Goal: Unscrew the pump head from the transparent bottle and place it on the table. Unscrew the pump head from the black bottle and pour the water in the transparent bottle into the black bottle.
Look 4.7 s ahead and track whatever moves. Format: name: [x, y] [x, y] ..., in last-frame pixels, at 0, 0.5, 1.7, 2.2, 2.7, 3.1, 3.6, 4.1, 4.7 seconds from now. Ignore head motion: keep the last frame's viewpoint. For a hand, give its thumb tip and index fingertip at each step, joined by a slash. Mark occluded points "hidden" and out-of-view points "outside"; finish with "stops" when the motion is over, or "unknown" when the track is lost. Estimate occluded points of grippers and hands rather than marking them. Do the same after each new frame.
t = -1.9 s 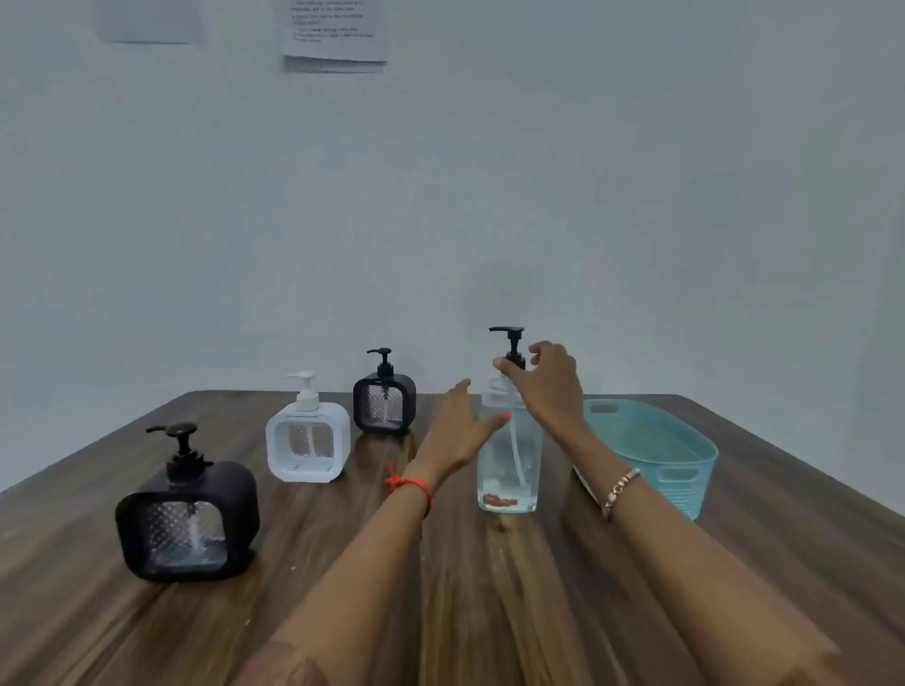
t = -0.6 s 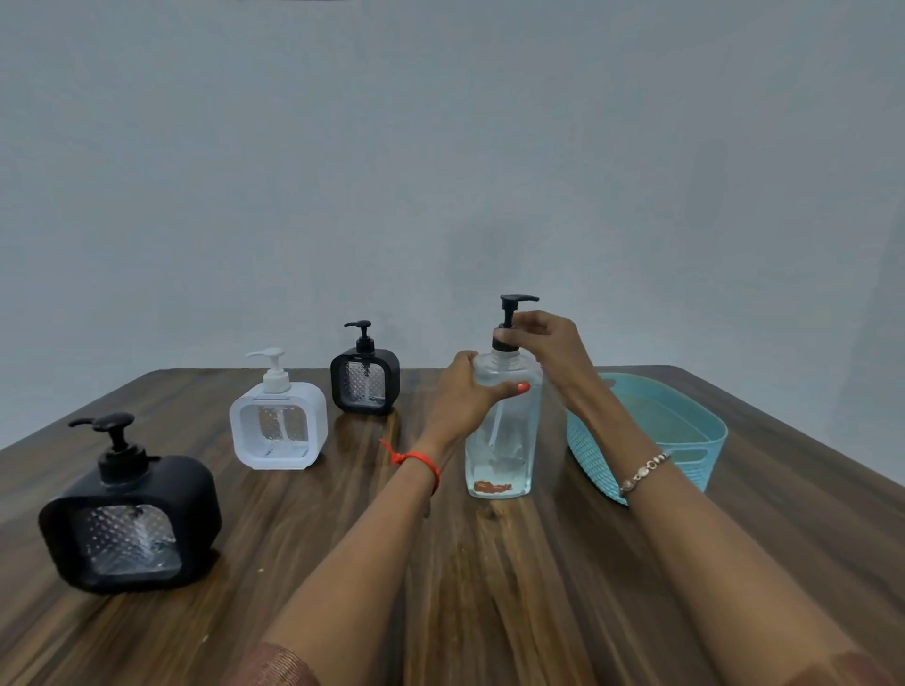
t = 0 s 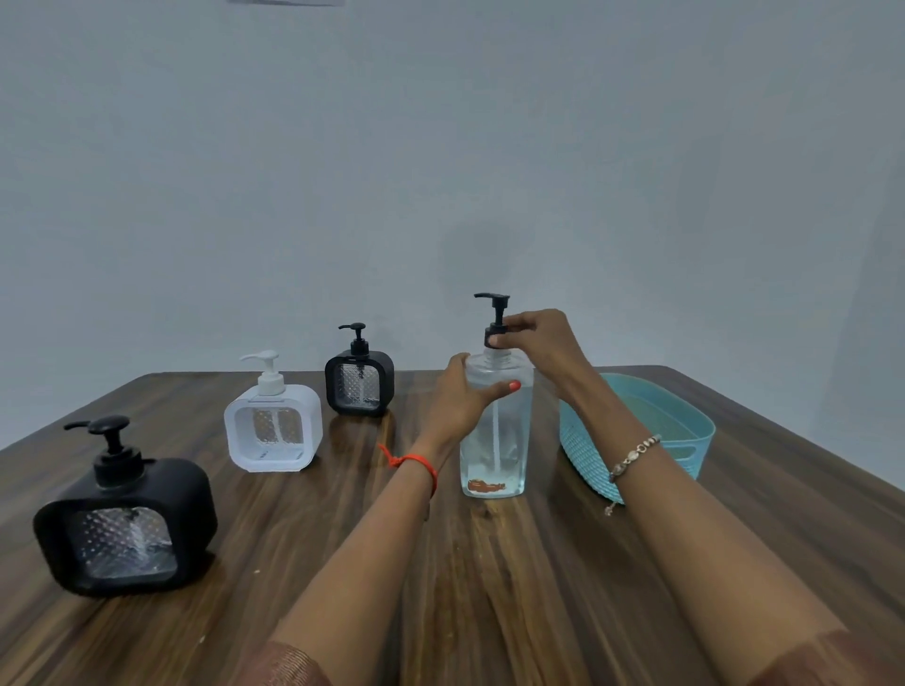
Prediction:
black pump head with long tube: [498, 335] [499, 334] [500, 317] [538, 238] [557, 214] [563, 208] [677, 218] [564, 491] [541, 517]
left hand: [517, 377]/[484, 356] [517, 376]/[485, 357] [517, 377]/[485, 356] [516, 380]/[484, 354] [515, 380]/[483, 355] [515, 381]/[482, 355] [517, 382]/[480, 356] [501, 414]/[484, 386] [472, 418]/[436, 387]
right hand: [494, 342]/[496, 328] [483, 335]/[485, 336] [494, 329]/[492, 312] [519, 241]/[526, 235] [538, 215]/[544, 214] [540, 209]/[547, 210] [646, 220]/[678, 207] [573, 503]/[542, 467] [549, 466]/[516, 455]

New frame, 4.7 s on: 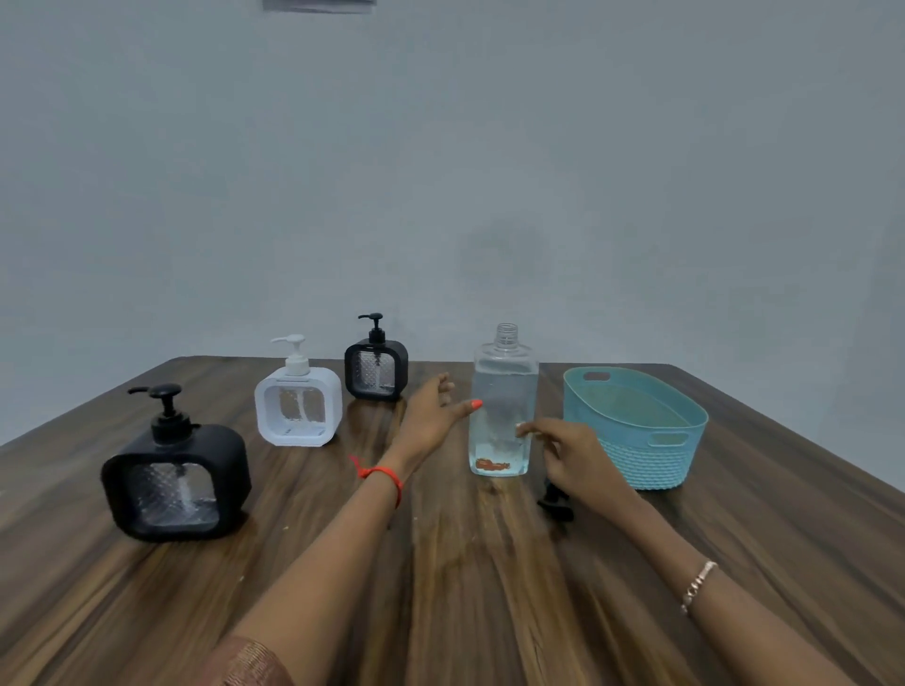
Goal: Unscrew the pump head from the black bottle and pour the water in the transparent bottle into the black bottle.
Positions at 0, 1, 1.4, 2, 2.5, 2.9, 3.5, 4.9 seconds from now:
black square bottle: [177, 482] [151, 501] [223, 487] [361, 487] [370, 463] [379, 469] [384, 459] [356, 451]
black pump head with short tube: [171, 423] [151, 427] [223, 414] [364, 407] [385, 395] [384, 393] [389, 387] [442, 516]
left hand: [477, 401]/[444, 373] [163, 494]/[144, 460] [237, 472]/[219, 438] [351, 465]/[359, 433] [382, 446]/[362, 416] [374, 449]/[373, 417] [385, 440]/[370, 410] [360, 425]/[337, 412]
right hand: [546, 446]/[516, 435] [119, 442]/[168, 431] [206, 432]/[228, 432] [364, 423]/[340, 407] [360, 406]/[399, 417] [388, 408]/[369, 379] [382, 397]/[384, 386] [451, 517]/[425, 506]

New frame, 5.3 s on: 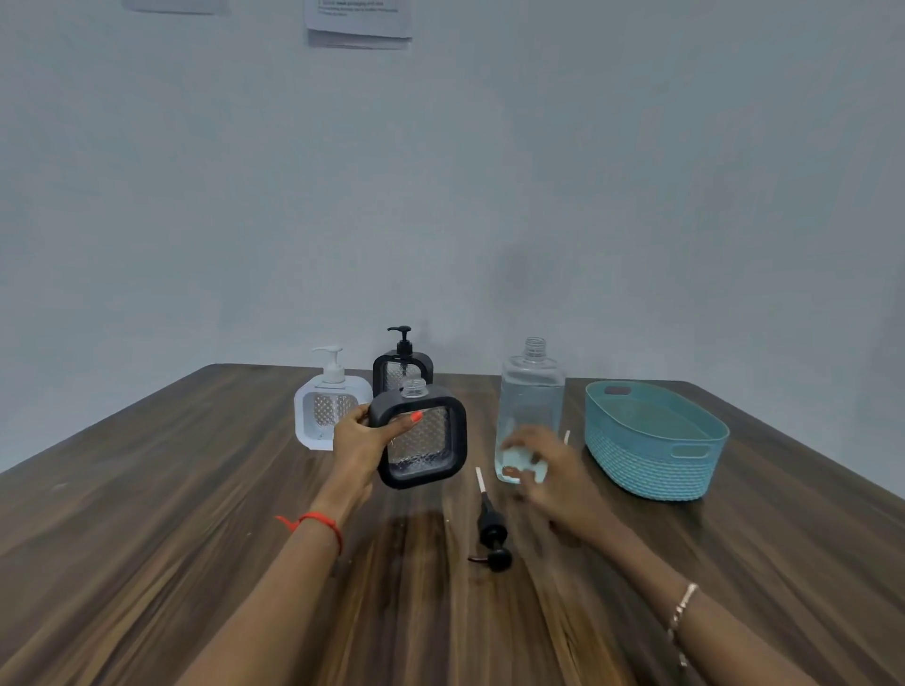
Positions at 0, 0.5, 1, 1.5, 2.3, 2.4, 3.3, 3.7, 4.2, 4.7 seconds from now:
tall transparent bottle: [530, 414] [530, 420] [521, 420] [527, 391] [534, 395] [535, 395] [552, 394] [549, 391] stops
black square bottle: [419, 437] [429, 420] [432, 412] [422, 403] [420, 403] [421, 403] [434, 412] [431, 415] [424, 417] [424, 420]
left hand: [419, 418]/[399, 404] [434, 403]/[403, 392] [445, 392]/[405, 381] [447, 391]/[402, 380] [458, 388]/[408, 385] [461, 388]/[409, 386] [469, 399]/[420, 394] [466, 400]/[417, 397] [458, 404]/[411, 400] [456, 406]/[408, 404]
right hand: [521, 471]/[499, 447] [510, 410]/[519, 384] [492, 405]/[522, 374] [487, 393]/[513, 344] [504, 398]/[504, 344] [505, 397]/[505, 345] [520, 394]/[513, 342] [517, 393]/[508, 342] [508, 393]/[501, 343] [508, 394]/[498, 344]

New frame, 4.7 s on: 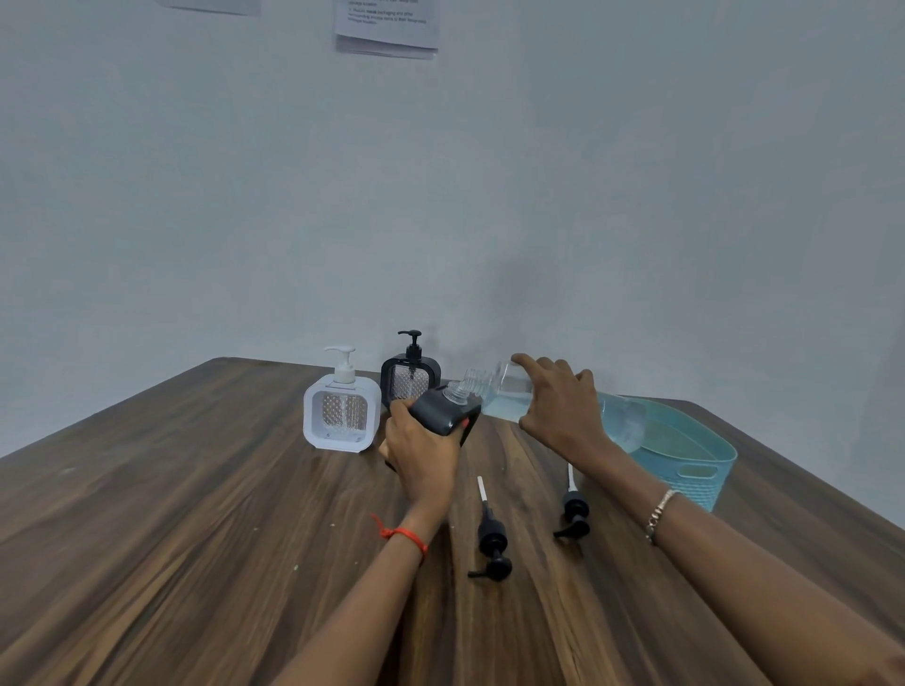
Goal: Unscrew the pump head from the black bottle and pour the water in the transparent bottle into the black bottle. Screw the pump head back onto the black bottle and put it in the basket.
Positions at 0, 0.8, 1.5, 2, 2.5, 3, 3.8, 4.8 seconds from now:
tall transparent bottle: [554, 405] [551, 404] [548, 406] [547, 407] [549, 408] [551, 409] [528, 419] [534, 433]
left hand: [469, 413]/[421, 408] [465, 415]/[417, 411] [461, 419]/[412, 416] [460, 421]/[412, 419] [461, 423]/[414, 419] [462, 423]/[412, 419] [453, 418]/[417, 406] [436, 424]/[412, 399]
right hand: [520, 405]/[513, 354] [518, 404]/[510, 354] [522, 407]/[504, 354] [523, 409]/[502, 356] [523, 408]/[503, 355] [520, 408]/[505, 357] [501, 407]/[526, 373] [506, 518]/[463, 509]

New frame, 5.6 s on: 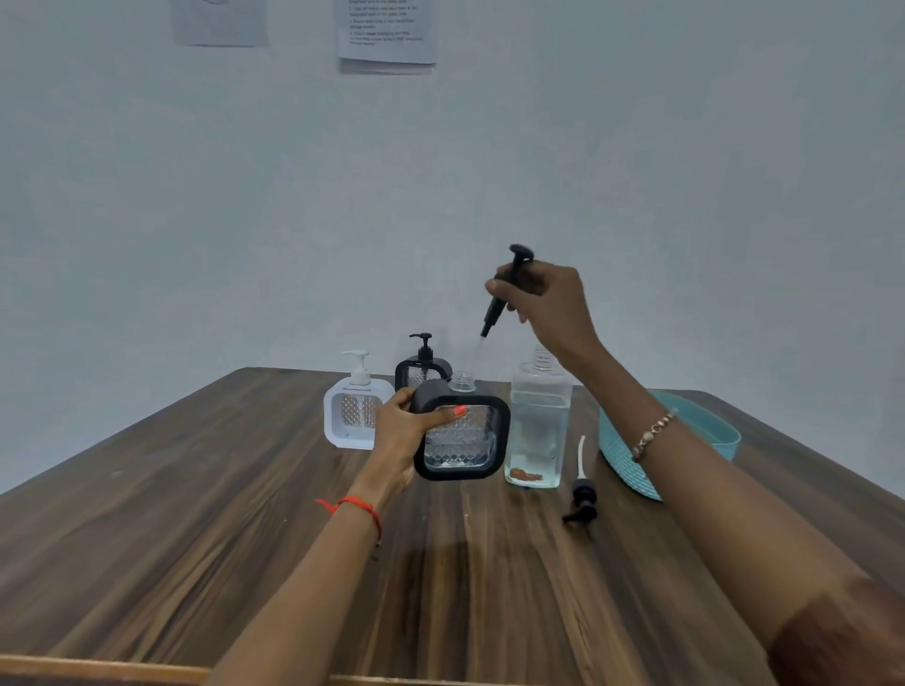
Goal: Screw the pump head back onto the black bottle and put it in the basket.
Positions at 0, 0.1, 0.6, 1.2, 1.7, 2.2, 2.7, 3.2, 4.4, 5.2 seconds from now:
black square bottle: [461, 431] [462, 431] [469, 425] [460, 424] [462, 430] [464, 438] [456, 440] [441, 454] [596, 373] [681, 404]
black pump head with short tube: [506, 286] [499, 297] [473, 361] [455, 362] [462, 366] [468, 374] [461, 376] [444, 390] [604, 312] [694, 358]
left hand: [463, 416]/[440, 391] [464, 415]/[441, 390] [471, 406]/[449, 382] [462, 405]/[439, 385] [463, 411]/[443, 387] [467, 424]/[447, 398] [459, 426]/[439, 400] [442, 442]/[428, 413] [576, 376]/[579, 353] [674, 405]/[655, 370]
right hand: [490, 283]/[496, 281] [482, 296]/[489, 293] [449, 355]/[466, 367] [488, 361]/[475, 353] [457, 381]/[457, 356] [438, 385]/[455, 379] [440, 385]/[443, 373] [426, 401]/[433, 386] [622, 366]/[631, 328] [714, 398]/[723, 372]

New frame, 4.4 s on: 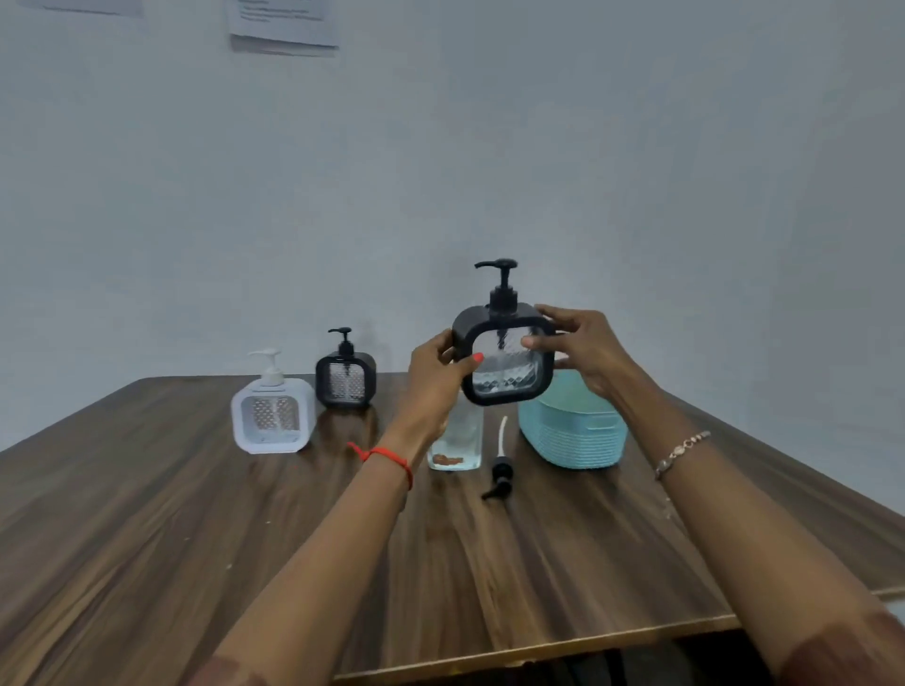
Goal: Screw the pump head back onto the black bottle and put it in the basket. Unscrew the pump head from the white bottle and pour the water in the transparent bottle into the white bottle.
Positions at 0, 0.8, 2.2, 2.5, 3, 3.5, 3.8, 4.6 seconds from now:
black square bottle: [503, 355] [585, 378] [583, 411] stops
black pump head with short tube: [503, 296] [591, 335] [587, 383] stops
white square pump bottle: [273, 414] [273, 414] [273, 414] [273, 414] [273, 414] [274, 411] [277, 413] [337, 440]
left hand: [481, 359]/[482, 336] [576, 379]/[559, 348] [570, 378]/[550, 365] [453, 351]/[452, 337] [296, 428]/[287, 425] [272, 399]/[235, 384] [273, 407]/[260, 396] [335, 421]/[325, 398]
right hand: [522, 346]/[531, 310] [610, 370]/[617, 346] [593, 360]/[582, 353] [480, 343]/[472, 332] [314, 426]/[323, 414] [272, 396]/[303, 367] [274, 403]/[286, 391] [312, 389]/[334, 390]

